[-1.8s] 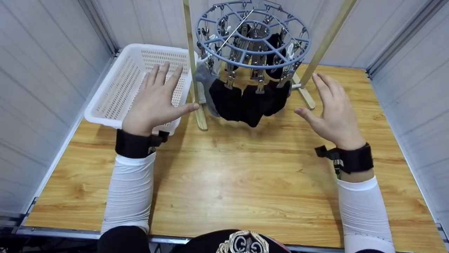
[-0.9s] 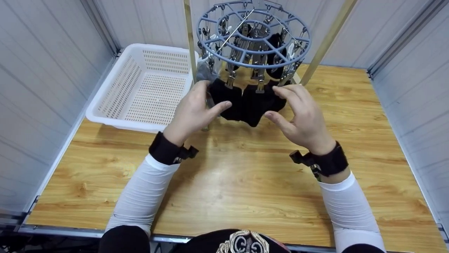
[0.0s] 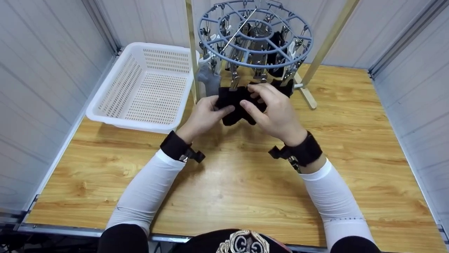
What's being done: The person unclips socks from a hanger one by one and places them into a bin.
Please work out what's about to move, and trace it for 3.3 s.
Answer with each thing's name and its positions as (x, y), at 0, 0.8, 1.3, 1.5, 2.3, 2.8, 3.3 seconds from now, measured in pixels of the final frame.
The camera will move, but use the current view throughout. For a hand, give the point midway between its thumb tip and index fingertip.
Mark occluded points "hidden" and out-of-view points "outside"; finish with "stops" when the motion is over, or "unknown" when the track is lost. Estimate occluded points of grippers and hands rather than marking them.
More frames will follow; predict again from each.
black sock: (235, 105) (235, 112) (237, 112) (236, 112) (232, 115) (217, 114) (204, 107)
left hand: (231, 105) (234, 109) (236, 108) (235, 107) (231, 113) (220, 111) (205, 101)
right hand: (243, 92) (236, 77) (239, 75) (240, 75) (244, 73) (243, 73) (254, 71)

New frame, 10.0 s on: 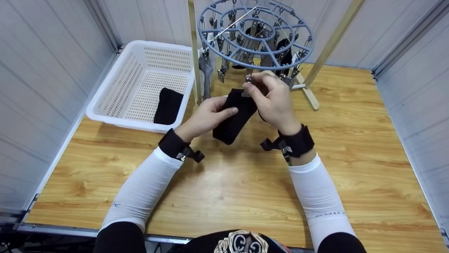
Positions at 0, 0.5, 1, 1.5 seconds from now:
black sock: (234, 117) (233, 117) (232, 117) (224, 119)

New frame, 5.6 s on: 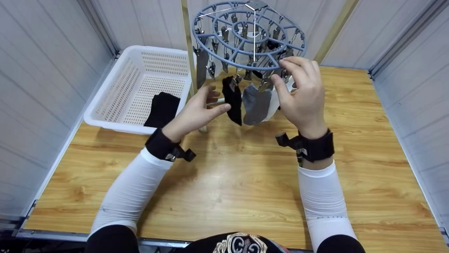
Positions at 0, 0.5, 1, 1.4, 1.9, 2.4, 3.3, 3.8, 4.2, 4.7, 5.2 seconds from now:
black sock: (233, 100) (232, 107) (235, 110) (235, 110) (236, 110) (236, 110) (234, 110) (234, 112) (234, 114) stops
left hand: (221, 94) (231, 100) (235, 106) (235, 105) (236, 106) (236, 106) (235, 106) (234, 107) (234, 109) (233, 111) (230, 111)
right hand: (275, 66) (273, 67) (272, 68) (246, 83) (241, 79) (237, 77) (236, 81) stops

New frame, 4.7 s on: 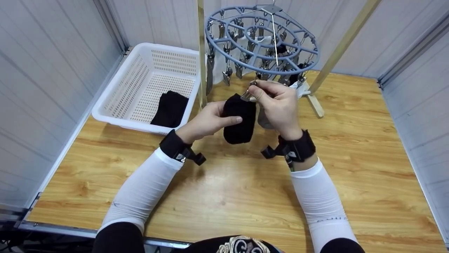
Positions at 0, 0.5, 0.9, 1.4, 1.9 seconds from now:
black sock: (239, 119) (238, 118) (235, 116) (232, 114) (221, 113)
left hand: (240, 115) (238, 115) (235, 113) (233, 111) (221, 109)
right hand: (249, 84) (247, 86) (261, 83) (294, 68) (287, 70)

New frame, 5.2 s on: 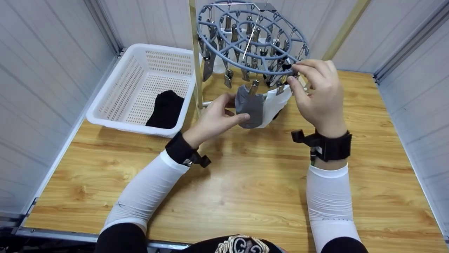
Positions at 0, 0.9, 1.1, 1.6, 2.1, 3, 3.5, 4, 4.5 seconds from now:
gray sock: (249, 108) (243, 114) (243, 113) (244, 116) (243, 117) (242, 119) stops
left hand: (241, 105) (241, 111) (242, 110) (244, 112) (244, 113) (243, 113) stops
right hand: (289, 70) (271, 77) (259, 83) (247, 84) (246, 85) (247, 88) (250, 85) (249, 84) (251, 82)

